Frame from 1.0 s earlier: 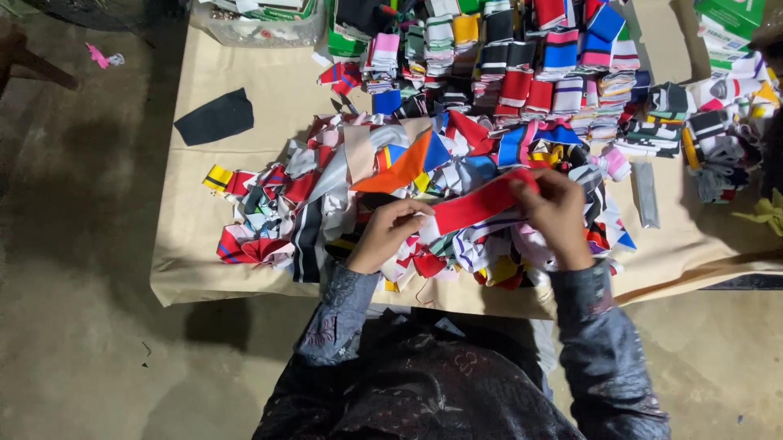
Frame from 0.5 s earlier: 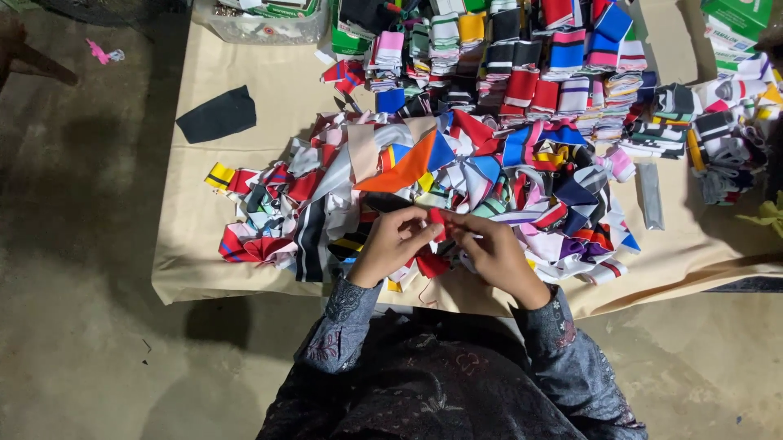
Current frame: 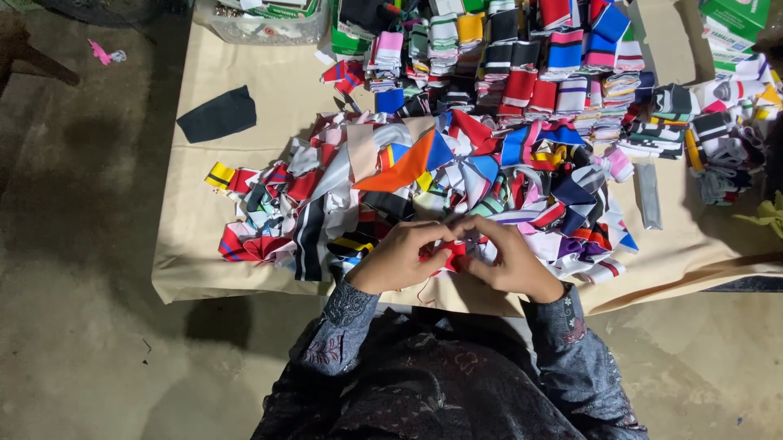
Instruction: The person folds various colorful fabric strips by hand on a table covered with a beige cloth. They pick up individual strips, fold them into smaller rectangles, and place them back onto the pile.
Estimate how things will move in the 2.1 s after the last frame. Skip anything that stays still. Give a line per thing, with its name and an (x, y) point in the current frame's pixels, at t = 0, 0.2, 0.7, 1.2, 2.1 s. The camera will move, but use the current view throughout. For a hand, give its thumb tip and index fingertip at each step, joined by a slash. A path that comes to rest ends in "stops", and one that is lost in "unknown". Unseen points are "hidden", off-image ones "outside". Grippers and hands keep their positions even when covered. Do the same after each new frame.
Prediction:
red fabric strip with white end: (449, 251) (458, 257) (449, 277) (464, 188) (453, 227)
left hand: (447, 251)/(456, 248) (448, 256)/(457, 245) (441, 267)/(445, 261) (455, 194)/(469, 174) (456, 225)/(450, 208)
right hand: (463, 259)/(453, 230) (460, 260)/(456, 238) (448, 273)/(445, 270) (481, 198)/(478, 181) (455, 212)/(463, 202)

